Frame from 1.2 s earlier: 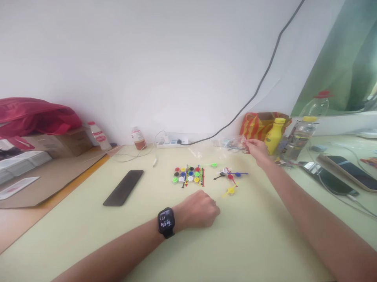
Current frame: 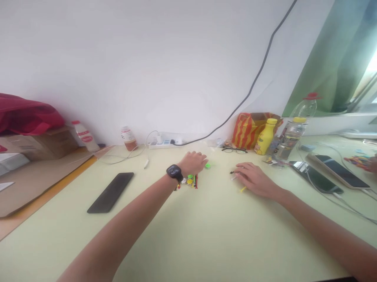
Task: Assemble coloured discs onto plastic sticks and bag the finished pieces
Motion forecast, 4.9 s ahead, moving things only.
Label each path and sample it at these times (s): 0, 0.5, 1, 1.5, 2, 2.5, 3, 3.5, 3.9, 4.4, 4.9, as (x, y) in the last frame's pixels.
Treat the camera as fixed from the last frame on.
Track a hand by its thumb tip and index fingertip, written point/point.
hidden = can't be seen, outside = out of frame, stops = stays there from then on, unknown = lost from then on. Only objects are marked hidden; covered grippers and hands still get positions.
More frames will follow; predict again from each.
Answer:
green disc: (208, 166) (208, 166) (208, 166) (207, 159) (207, 158) (209, 168) (210, 169) (207, 173) (212, 174) (207, 172) (206, 170)
green plastic stick: (209, 166) (209, 166) (209, 166) (208, 159) (207, 160) (210, 166) (211, 167) (209, 170) (219, 169) stops
left hand: (207, 161)/(204, 163) (209, 148)/(207, 147) (209, 153)/(210, 153) (209, 161)/(209, 160) (209, 159)/(212, 156) (210, 173)/(213, 169) (209, 175)/(210, 177) (208, 178)/(212, 175) (212, 178)/(213, 175) (206, 176)/(206, 177) (208, 173)/(211, 167)
right hand: (238, 176)/(233, 175) (233, 186)/(227, 182) (229, 193)/(225, 180) (230, 185)/(229, 173) (218, 165)/(216, 159) (210, 169)/(209, 169) (212, 172)/(210, 172) (211, 176)/(209, 170) (219, 170)/(214, 164) (243, 172)/(239, 171) (243, 167)/(241, 167)

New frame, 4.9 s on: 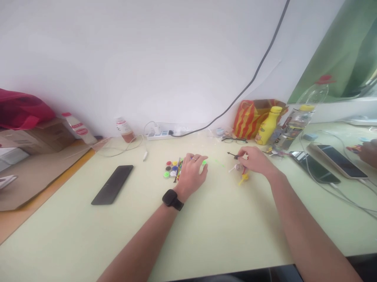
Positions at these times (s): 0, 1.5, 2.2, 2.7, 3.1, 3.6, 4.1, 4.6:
black disc: (236, 157) (213, 168) (211, 163) stops
black plastic stick: (233, 155) (216, 157) (223, 162) stops
white disc: (238, 167) hidden (237, 165) (230, 157) (214, 161) (211, 166) (208, 172) hidden
white plastic stick: (233, 169) hidden (233, 169) (228, 158) (214, 157) (211, 161) (215, 164) (215, 164)
left hand: (206, 165)/(209, 160) (215, 172)/(214, 172) (207, 171)/(209, 160) (211, 173)/(211, 164) (212, 168)/(214, 159) (211, 168)/(213, 166) (208, 176)/(208, 176) (206, 169)/(206, 167)
right hand: (241, 158)/(240, 159) (218, 162)/(214, 161) (239, 168)/(237, 167) (227, 161)/(231, 159) (209, 168)/(212, 162) (212, 166)/(212, 166) (217, 161)/(212, 158) (241, 161)/(244, 161)

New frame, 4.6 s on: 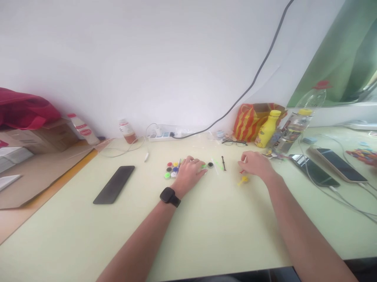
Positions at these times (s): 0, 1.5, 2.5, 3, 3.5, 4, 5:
red plastic stick: (244, 163) (216, 158) (215, 167) stops
blue disc: (251, 166) (251, 166) (251, 165) (230, 157) (220, 161) (213, 164) (207, 172)
blue plastic stick: (254, 163) (254, 163) (246, 164) (229, 154) (218, 156) (214, 160) (213, 162)
left hand: (206, 170)/(206, 168) (215, 173)/(214, 174) (211, 172)/(215, 170) (211, 172)/(215, 169) (211, 173)/(216, 164) (213, 166)/(220, 162) (208, 176)/(210, 175)
right hand: (241, 163)/(244, 164) (217, 165)/(214, 164) (254, 167)/(251, 167) (231, 157)/(231, 159) (221, 159)/(219, 161) (212, 159)/(212, 162) (216, 165)/(211, 166)

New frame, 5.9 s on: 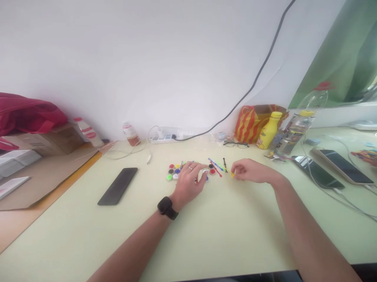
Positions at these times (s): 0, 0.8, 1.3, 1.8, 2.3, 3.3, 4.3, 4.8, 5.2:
clear plastic bag: (275, 157) (275, 157) (275, 157) (275, 157) (275, 157) (275, 157) (261, 162) (257, 163) (251, 162)
red plastic stick: (216, 169) (216, 169) (215, 166) (215, 166) hidden hidden (209, 172) stops
yellow disc: (233, 175) (216, 183) (215, 180) (205, 179) stops
yellow plastic stick: (234, 172) (224, 159) (222, 165) (220, 172) (218, 178) hidden (212, 177) stops
left hand: (206, 173)/(209, 169) (217, 186)/(216, 186) (214, 182)/(216, 183) (211, 179)/(216, 173) (181, 169)/(181, 161) (194, 176)/(196, 164) (171, 159)/(178, 158) (170, 165)/(172, 165) (175, 170)/(172, 159)
right hand: (236, 179)/(234, 178) (222, 164)/(220, 165) (217, 166)/(217, 163) (217, 169)/(218, 172) (217, 170)/(213, 172) (196, 176)/(195, 165) unknown

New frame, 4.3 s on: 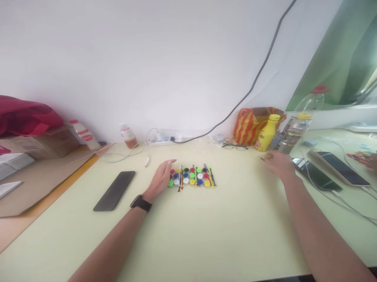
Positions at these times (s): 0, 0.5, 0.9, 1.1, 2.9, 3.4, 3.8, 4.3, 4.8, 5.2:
clear plastic bag: (261, 164) (257, 166) (251, 165) (245, 163) (223, 141) (218, 140) stops
yellow disc: hidden hidden hidden hidden (231, 163) (228, 163) (225, 163) (221, 163) (219, 168) (218, 170)
yellow plastic stick: hidden hidden hidden hidden (236, 166) (233, 165) (229, 163) (222, 158) (224, 169) (229, 174)
left hand: (171, 162)/(177, 161) (170, 168)/(171, 168) (174, 174)/(172, 162) (173, 190)/(174, 166) unknown

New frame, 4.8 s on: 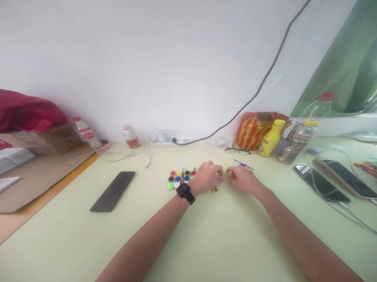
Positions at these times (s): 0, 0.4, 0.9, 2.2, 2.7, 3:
yellow plastic stick: (227, 174) (233, 180) stops
white disc and stick: hidden (240, 174) (242, 166) (229, 166) (228, 169) (232, 171)
left hand: (222, 179)/(221, 178) (220, 177)/(220, 176) (227, 181)/(228, 173) (232, 169)/(236, 163) (228, 179)/(230, 179) (230, 182)/(229, 182)
right hand: (232, 178)/(226, 174) (244, 177)/(245, 176) (245, 173)/(247, 174) (231, 165)/(229, 164) (236, 171)/(232, 169) (238, 170)/(235, 169)

